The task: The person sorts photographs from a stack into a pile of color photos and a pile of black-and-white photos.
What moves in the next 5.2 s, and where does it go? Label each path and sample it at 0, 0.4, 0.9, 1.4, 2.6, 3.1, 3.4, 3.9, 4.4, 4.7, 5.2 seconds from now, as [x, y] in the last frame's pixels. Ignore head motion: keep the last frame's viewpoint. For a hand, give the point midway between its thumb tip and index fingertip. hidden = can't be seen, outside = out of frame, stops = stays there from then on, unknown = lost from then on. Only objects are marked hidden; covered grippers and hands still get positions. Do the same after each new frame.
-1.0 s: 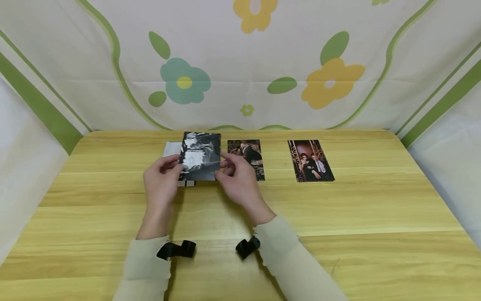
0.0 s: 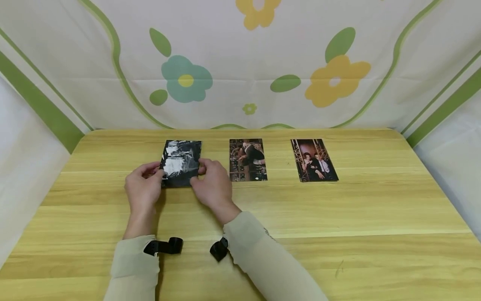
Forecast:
left hand: [159, 167] [160, 168] [159, 168] [158, 167] [185, 158] [227, 165] [229, 168] [232, 169] [234, 169] [232, 168] [228, 163]
right hand: [194, 169] [194, 168] [195, 168] [196, 167] [207, 161] [268, 158] [275, 163] [263, 170] [260, 170] [260, 168] [262, 165]

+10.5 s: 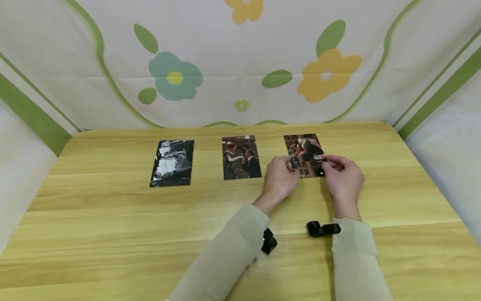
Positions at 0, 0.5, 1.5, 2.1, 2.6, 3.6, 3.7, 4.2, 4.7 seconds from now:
left hand: [295, 164] [294, 168] [229, 166] [217, 170] [219, 170] [225, 170] stops
right hand: [328, 160] [328, 158] [267, 159] [264, 161] [261, 165] [257, 167] stops

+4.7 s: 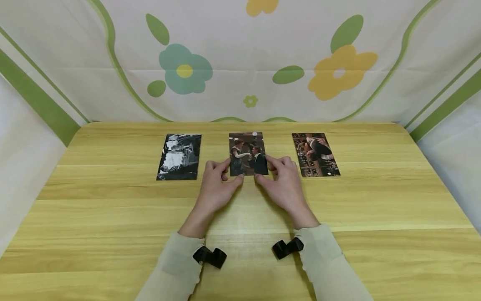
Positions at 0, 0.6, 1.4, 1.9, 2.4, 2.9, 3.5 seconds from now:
color photo of man kissing woman's hand: [248, 153] [247, 153] [248, 144] [253, 145] [274, 144] [315, 145] [318, 150]
left hand: [235, 167] [230, 166] [228, 157] [236, 159] [261, 156] [302, 155] [308, 161]
right hand: [262, 165] [262, 163] [264, 155] [273, 153] [295, 150] [336, 149] [342, 154]

